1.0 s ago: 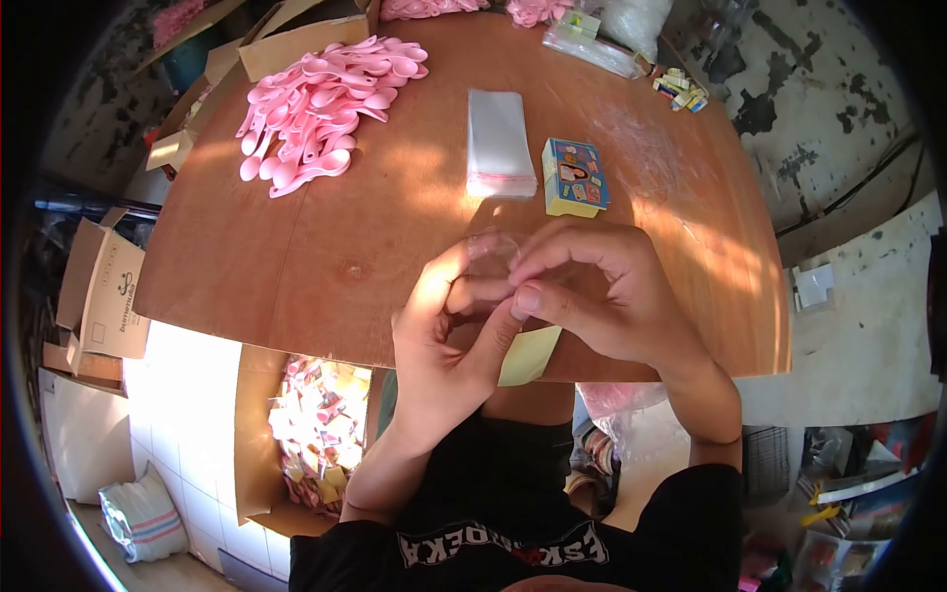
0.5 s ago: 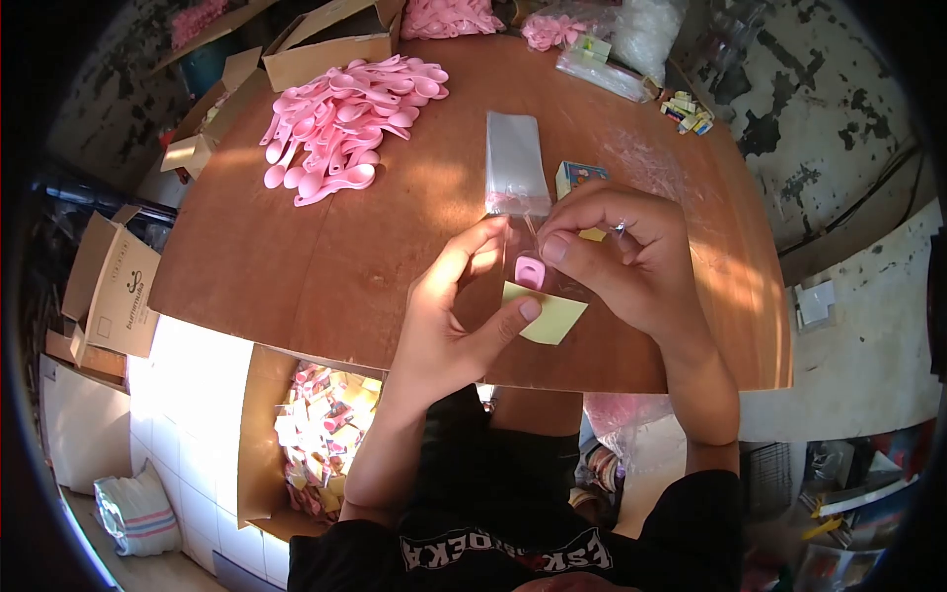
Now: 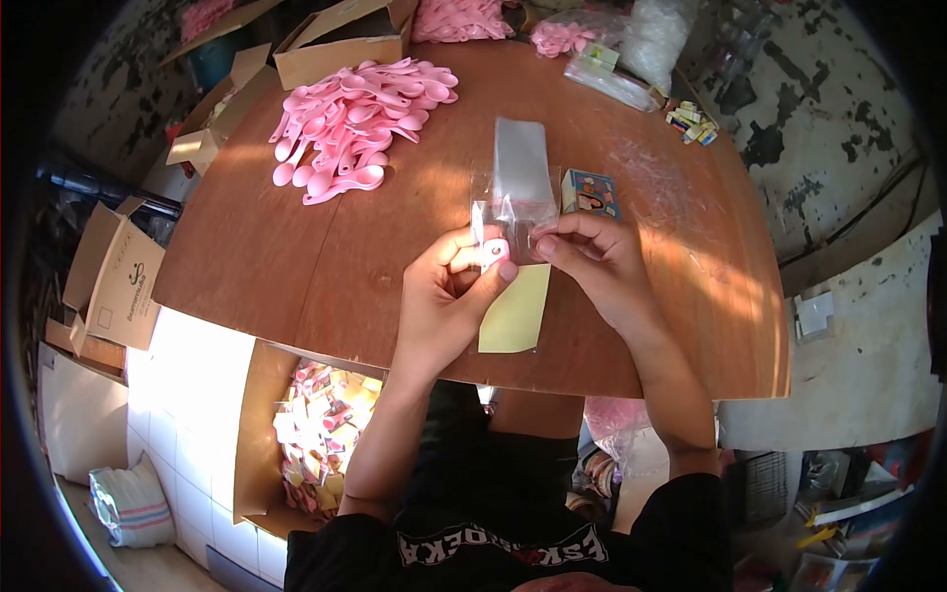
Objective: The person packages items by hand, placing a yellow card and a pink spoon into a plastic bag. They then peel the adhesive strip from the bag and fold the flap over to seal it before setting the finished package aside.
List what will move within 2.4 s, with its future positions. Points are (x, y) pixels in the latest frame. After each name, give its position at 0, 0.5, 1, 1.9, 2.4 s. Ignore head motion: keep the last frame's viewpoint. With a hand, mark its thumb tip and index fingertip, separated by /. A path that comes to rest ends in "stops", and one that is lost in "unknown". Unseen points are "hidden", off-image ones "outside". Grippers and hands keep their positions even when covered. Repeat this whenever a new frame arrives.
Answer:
clear plastic bag with yellow card and pink spoon: (512, 290) (514, 295) (517, 306) (463, 404) hidden
left hand: (507, 264)/(503, 234) (486, 247)/(495, 225) (475, 259)/(496, 252) (448, 414)/(456, 377) (400, 440)/(411, 419)
right hand: (541, 244)/(533, 233) (543, 248)/(538, 236) (552, 265)/(539, 259) (523, 291)/(522, 276) (530, 192)/(531, 189)

